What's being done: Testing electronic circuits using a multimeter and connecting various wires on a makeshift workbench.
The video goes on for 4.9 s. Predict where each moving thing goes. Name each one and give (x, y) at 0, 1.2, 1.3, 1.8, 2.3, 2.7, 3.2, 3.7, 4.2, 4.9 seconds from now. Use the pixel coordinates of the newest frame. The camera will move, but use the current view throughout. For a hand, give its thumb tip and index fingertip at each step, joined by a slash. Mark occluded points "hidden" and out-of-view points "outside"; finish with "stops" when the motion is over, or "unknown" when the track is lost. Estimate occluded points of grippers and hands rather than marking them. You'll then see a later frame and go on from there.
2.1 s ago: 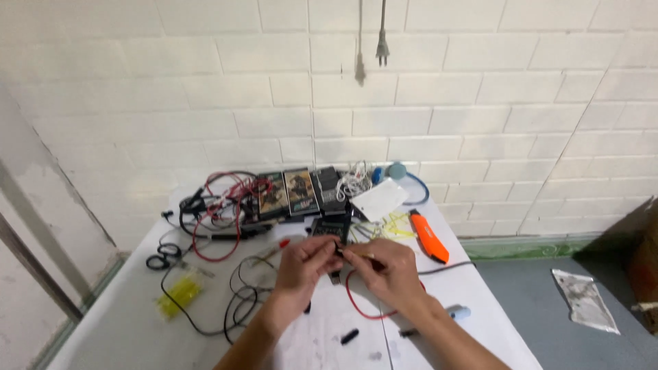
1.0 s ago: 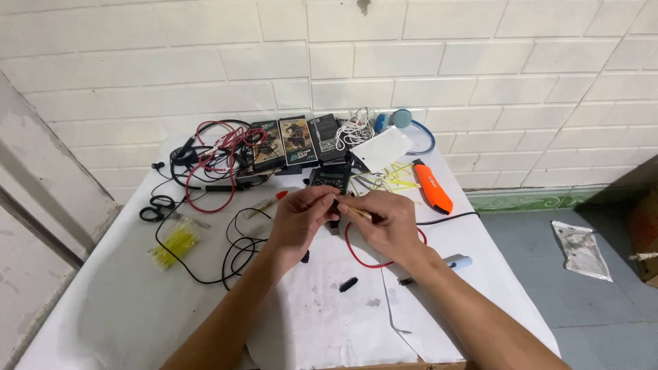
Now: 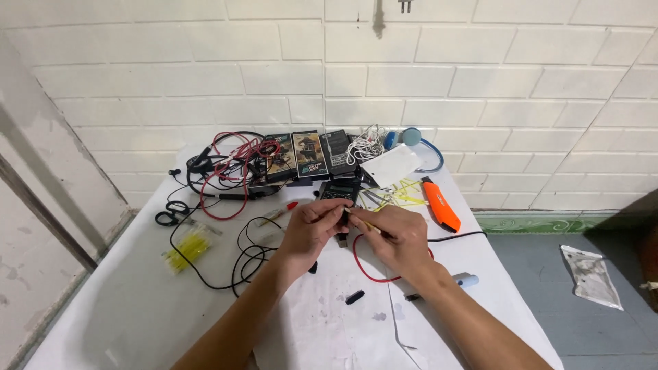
yellow cotton swab: (365, 222) (372, 219) (370, 221) (372, 220) (368, 221) (361, 227) (394, 210) (373, 353) (366, 347) (339, 330)
small black plastic casing half: (344, 217) (350, 220) (349, 219) (348, 215) (345, 216) (342, 212) (340, 262) (339, 321) (334, 324) (331, 317)
left hand: (342, 207)/(349, 202) (349, 211)/(355, 207) (350, 209)/(357, 206) (348, 206)/(355, 202) (343, 206)/(350, 202) (337, 208)/(346, 201) (341, 292)/(352, 293) (326, 321)/(329, 304) (324, 331)/(323, 329) (319, 312)/(319, 311)
right hand: (358, 220)/(351, 213) (363, 216)/(358, 211) (361, 218)/(356, 212) (364, 217)/(356, 209) (362, 218)/(353, 211) (355, 226)/(348, 219) (390, 224)/(383, 213) outside/(378, 358) (375, 357)/(372, 348) (346, 348)/(343, 337)

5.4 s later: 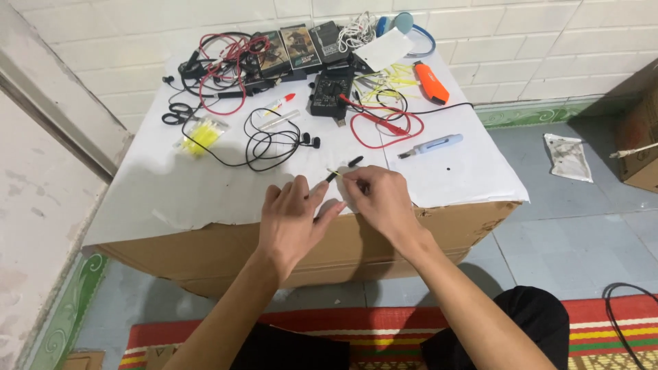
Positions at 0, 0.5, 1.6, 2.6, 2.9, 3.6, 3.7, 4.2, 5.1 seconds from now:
yellow cotton swab: (337, 175) (338, 177) hidden hidden hidden hidden hidden hidden (352, 161)
black wired earphones: (271, 142) (271, 142) (271, 142) (271, 142) (271, 142) (271, 142) (271, 142) (282, 152) (283, 139)
left hand: (340, 201)/(326, 183) (338, 200)/(326, 183) (336, 208)/(324, 187) (336, 215)/(324, 193) (333, 216)/(320, 185) (342, 216)/(319, 194) (340, 216)/(318, 195) (270, 154)/(271, 147) (290, 149)/(290, 145)
right hand: (350, 184)/(346, 181) (350, 187)/(344, 184) (351, 177)/(346, 174) (338, 191)/(331, 183) (342, 185)/(342, 174) (338, 200)/(332, 190) (337, 199)/(332, 189) (359, 171)/(353, 167) (316, 134)/(304, 137)

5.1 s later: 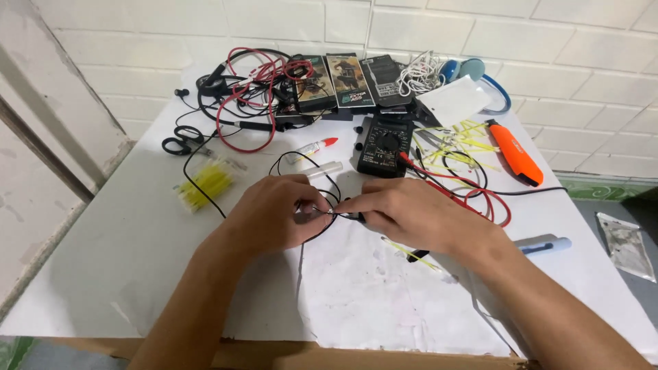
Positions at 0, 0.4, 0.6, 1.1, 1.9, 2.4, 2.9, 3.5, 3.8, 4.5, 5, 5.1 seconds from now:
small black plastic casing half: hidden hidden hidden hidden hidden hidden (375, 197) (379, 181) (387, 170) (352, 213) (350, 219) (349, 220)
black wired earphones: (314, 200) (313, 203) (315, 202) (312, 193) (316, 199) (310, 203) (310, 206) (323, 216) (323, 215) (317, 219) stops
left hand: (324, 222)/(324, 216) (322, 217)/(326, 208) (323, 214)/(325, 207) (330, 225)/(329, 217) (328, 222)/(328, 218) (324, 221)/(323, 220) (327, 218)/(322, 217) (316, 206)/(321, 188) (319, 210)/(322, 186) (325, 219)/(315, 169) (326, 223)/(308, 165) (326, 223)/(308, 165)
right hand: (367, 213)/(347, 211) (370, 223)/(346, 222) (369, 224)/(348, 225) (366, 225)/(350, 229) (350, 219)/(342, 203) (351, 215)/(342, 200) (363, 202)/(348, 151) (377, 169)/(367, 153) (375, 170)/(374, 152) (355, 199)/(349, 182) (356, 206)/(348, 192) (356, 207)/(348, 192)

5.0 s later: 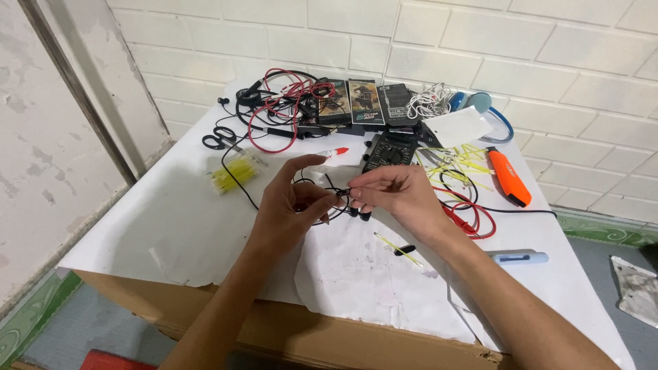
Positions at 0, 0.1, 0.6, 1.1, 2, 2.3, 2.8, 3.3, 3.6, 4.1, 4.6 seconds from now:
small black plastic casing half: (344, 191) (344, 193) (346, 199) (344, 200) (345, 199) (346, 199) (347, 195) (347, 194) (350, 190) (391, 217) (391, 217)
small black plastic casing half: (405, 250) (405, 250) (405, 250) (405, 250) (405, 250) (405, 250) (405, 250) (405, 250) (405, 250) (405, 250) (389, 223)
left hand: (331, 206)/(322, 160) (331, 206)/(322, 159) (333, 209)/(326, 163) (336, 207)/(339, 195) (341, 211)/(341, 198) (336, 204)/(338, 196) (333, 202)/(338, 194) (334, 205)/(336, 199) (333, 203)/(336, 196) stops
right hand: (357, 196)/(352, 185) (357, 198)/(352, 185) (355, 206)/(348, 183) (355, 207)/(348, 186) (351, 211)/(349, 198) (354, 205)/(347, 188) (358, 196)/(352, 188) (358, 199)/(354, 190) (362, 194)/(357, 185) (413, 212)/(405, 206) (413, 224)/(407, 216)

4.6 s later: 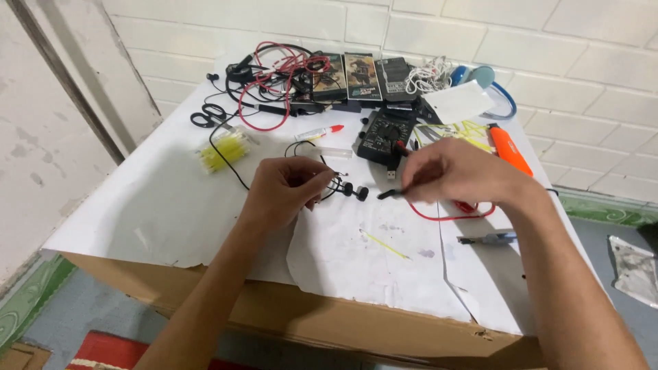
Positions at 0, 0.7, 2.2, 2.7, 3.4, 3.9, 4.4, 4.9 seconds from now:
small black plastic casing half: (383, 202) (360, 166) (343, 181) (340, 183) stops
left hand: (329, 178)/(331, 172) (319, 172)/(324, 166) (330, 189)/(329, 185) (331, 190)/(331, 179) (330, 193)/(331, 182) (330, 198)/(330, 179) (328, 192)/(332, 177) (326, 191)/(332, 179)
right hand: (407, 203)/(402, 195) (366, 174)/(368, 165) (353, 186)/(346, 173) (353, 189)/(345, 177) (347, 196)/(343, 185) (353, 191)/(351, 184) (352, 196)/(350, 189) (353, 195)/(349, 189)

